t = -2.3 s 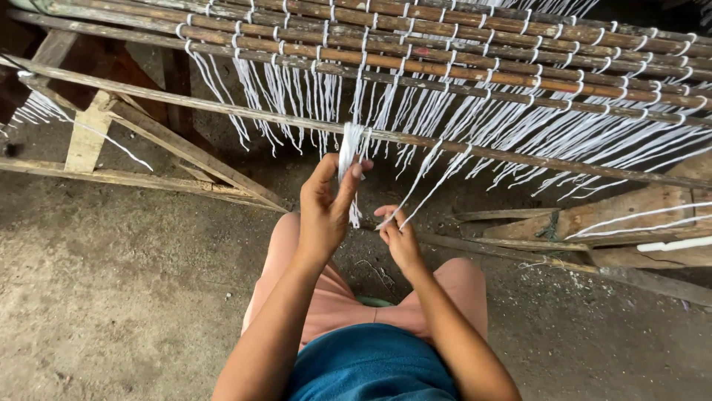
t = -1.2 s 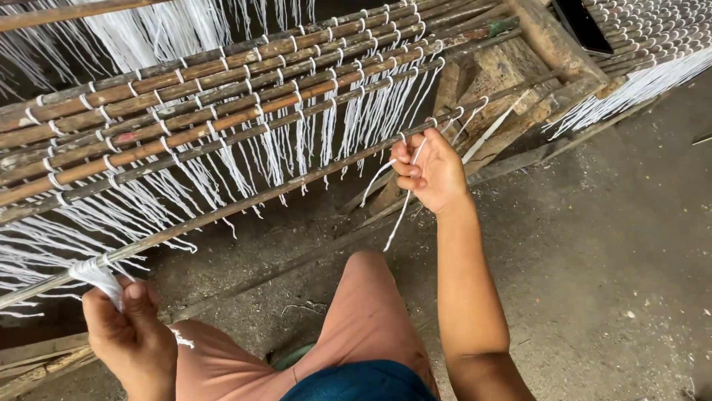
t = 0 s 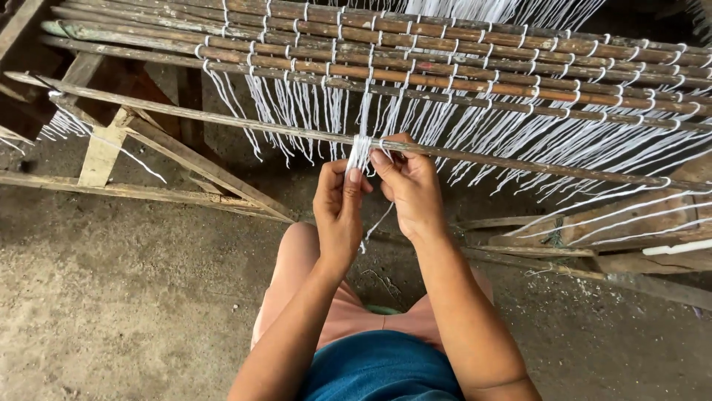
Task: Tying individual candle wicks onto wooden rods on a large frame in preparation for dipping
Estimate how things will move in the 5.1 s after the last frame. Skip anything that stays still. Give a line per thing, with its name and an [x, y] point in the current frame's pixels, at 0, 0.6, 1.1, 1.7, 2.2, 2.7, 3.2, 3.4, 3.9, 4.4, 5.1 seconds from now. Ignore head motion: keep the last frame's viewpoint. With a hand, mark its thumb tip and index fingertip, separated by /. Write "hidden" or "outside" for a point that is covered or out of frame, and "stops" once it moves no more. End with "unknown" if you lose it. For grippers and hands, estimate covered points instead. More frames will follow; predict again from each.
bundle of white wicks: [359, 159] [345, 160] [340, 160] [353, 165] [358, 161] [359, 159] [347, 160] [348, 161] [352, 163] [350, 163] [354, 158]
left hand: [354, 173]/[362, 169] [346, 170]/[351, 165] [342, 172]/[342, 163] [347, 174]/[352, 169] [349, 174]/[357, 171] [353, 174]/[361, 168] [351, 172]/[354, 171] [353, 172]/[356, 172] [355, 174]/[358, 175] [349, 176]/[354, 173] [338, 167]/[349, 171]
right hand: [372, 156]/[374, 150] [476, 170]/[455, 179] [593, 188]/[571, 201] [388, 231]/[385, 232] [386, 155]/[383, 157] [374, 171]/[365, 154] [472, 172]/[454, 175] [513, 173]/[475, 183] [531, 176]/[482, 186] [401, 230]/[402, 238] [366, 158]/[364, 163]

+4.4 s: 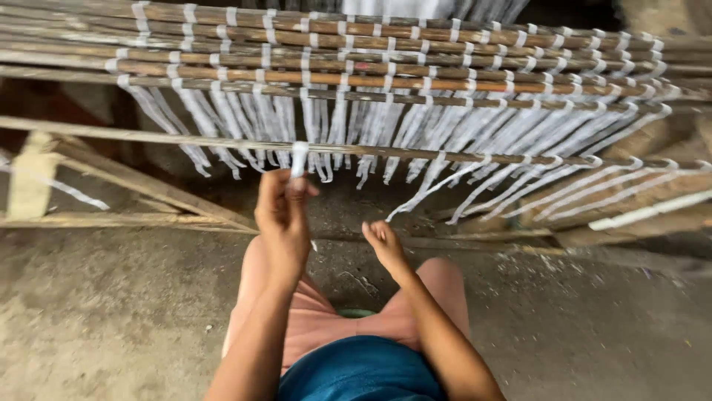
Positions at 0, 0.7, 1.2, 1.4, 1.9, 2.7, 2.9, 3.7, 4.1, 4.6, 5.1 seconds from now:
bundle of white wicks: [298, 165] [300, 159] [301, 163] [299, 160] [276, 155] [267, 164] [268, 165] [273, 167] [269, 164] [207, 152] [211, 163]
left hand: [298, 178]/[303, 174] [285, 170]/[298, 173] [294, 178]/[300, 176] [284, 174]/[293, 174] [259, 163]/[269, 162] [267, 179]/[274, 181] [266, 179]/[274, 180] [265, 183]/[274, 186] [258, 185]/[271, 183] [196, 164]/[207, 165] [211, 182]/[217, 175]
right hand: [367, 227]/[368, 235] [314, 158]/[312, 163] [325, 157]/[318, 161] [341, 157]/[329, 159] [329, 162]/[328, 163] [373, 154]/[342, 174] [390, 151]/[347, 175] [343, 211]/[335, 224] [300, 258]/[300, 267] [289, 164]/[283, 164] [226, 162]/[227, 163]

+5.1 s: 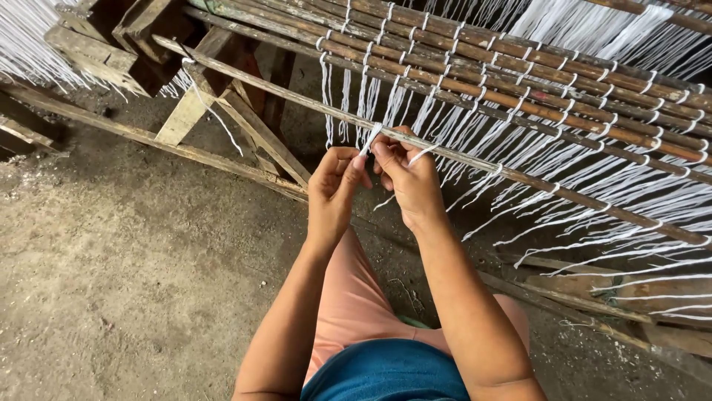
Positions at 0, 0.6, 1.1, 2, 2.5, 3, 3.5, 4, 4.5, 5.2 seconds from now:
bundle of white wicks: [368, 143] [367, 144] [360, 141] [345, 132] [346, 132] [348, 134] [345, 140] [323, 113] [318, 117] [320, 128]
left hand: [363, 159]/[367, 155] [355, 165]/[366, 160] [345, 155]/[354, 154] [333, 145]/[339, 147] [335, 145]/[342, 148] [328, 151]/[337, 153] [335, 156]/[336, 155] [305, 118]/[309, 119] [301, 124]/[307, 125] [305, 149]/[307, 148]
right hand: [374, 145]/[374, 146] [376, 150]/[375, 147] [388, 151]/[387, 150] [460, 136]/[418, 151] [391, 176]/[378, 189] [340, 185]/[341, 198] [356, 140]/[352, 151] [368, 152]/[354, 156] [386, 159]/[373, 165] [325, 174]/[315, 191]

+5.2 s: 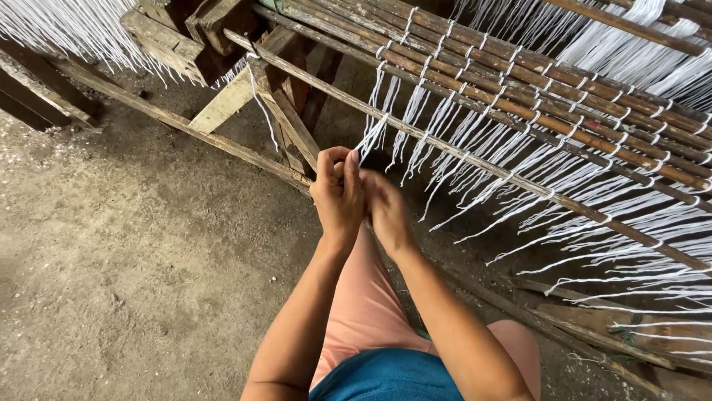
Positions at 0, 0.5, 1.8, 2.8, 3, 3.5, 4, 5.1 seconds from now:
thin pale wooden rod: [473, 160] [473, 160] [523, 186] [523, 145] stops
bundle of white wicks: [368, 138] [339, 106] hidden hidden hidden hidden hidden hidden
thick dark mottled wooden rod: hidden hidden hidden outside [640, 24] [585, 89] [525, 158] [603, 237]
thick bundle of white wicks: hidden hidden [635, 31] [628, 20] outside [623, 101] [562, 246] [495, 220]
left hand: [351, 157]/[353, 156] [325, 115]/[329, 119] unknown
right hand: [362, 183]/[350, 198] [391, 156]/[376, 155] outside outside outside unknown

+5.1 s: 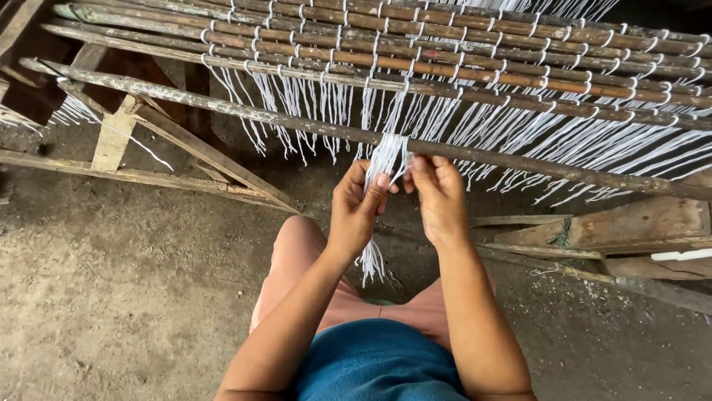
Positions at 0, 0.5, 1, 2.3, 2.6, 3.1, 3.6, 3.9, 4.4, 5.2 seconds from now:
thick bundle of white wicks: [384, 169] [376, 165] [330, 160] [376, 163] [376, 161] [350, 160] [342, 159] [348, 159] [378, 159] [382, 157]
left hand: [386, 173]/[391, 175] [382, 180]/[380, 177] [357, 169]/[345, 172] [377, 169]/[384, 168] [382, 169]/[386, 171] [370, 170]/[367, 175] [362, 173]/[357, 177] [367, 174]/[365, 176] [375, 166]/[384, 164] [375, 167]/[388, 164]
right hand: [418, 160]/[412, 158] [411, 161]/[402, 162] [677, 201]/[669, 207] [423, 161]/[423, 153] [400, 156]/[398, 151] [595, 190]/[580, 200] [651, 198]/[643, 210] [619, 199]/[590, 201] [411, 206]/[405, 202] [395, 161]/[394, 154]

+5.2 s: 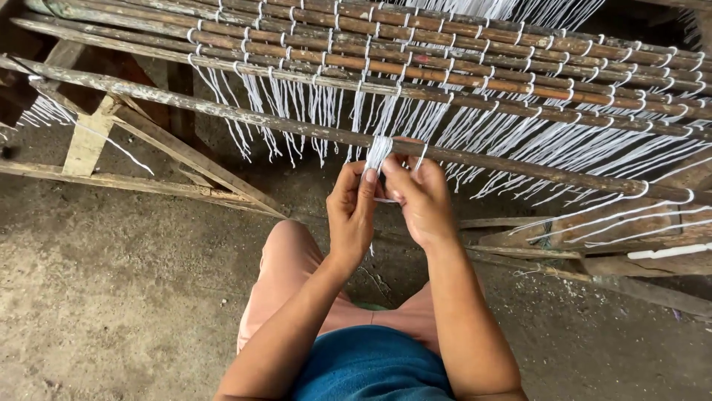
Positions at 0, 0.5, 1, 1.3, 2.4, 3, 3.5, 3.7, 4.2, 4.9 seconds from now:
thick bundle of white wicks: [376, 162] [365, 161] [365, 163] [366, 166] [376, 161] [369, 162] [369, 163] [374, 163] [365, 151] [351, 152]
left hand: [369, 171]/[382, 168] [363, 171]/[373, 167] [365, 170]/[375, 173] [362, 173]/[372, 176] [368, 175]/[376, 174] [367, 173]/[376, 174] [367, 175]/[374, 176] [366, 173]/[375, 173] [350, 157]/[361, 160] [343, 163]/[354, 163]
right hand: [389, 165]/[388, 158] [491, 179]/[476, 179] [557, 189]/[530, 198] [439, 223]/[429, 232] [441, 165]/[433, 166] [480, 172]/[455, 177] [474, 185]/[434, 196] [390, 237]/[391, 245] [387, 161]/[388, 154] [387, 154]/[384, 158]

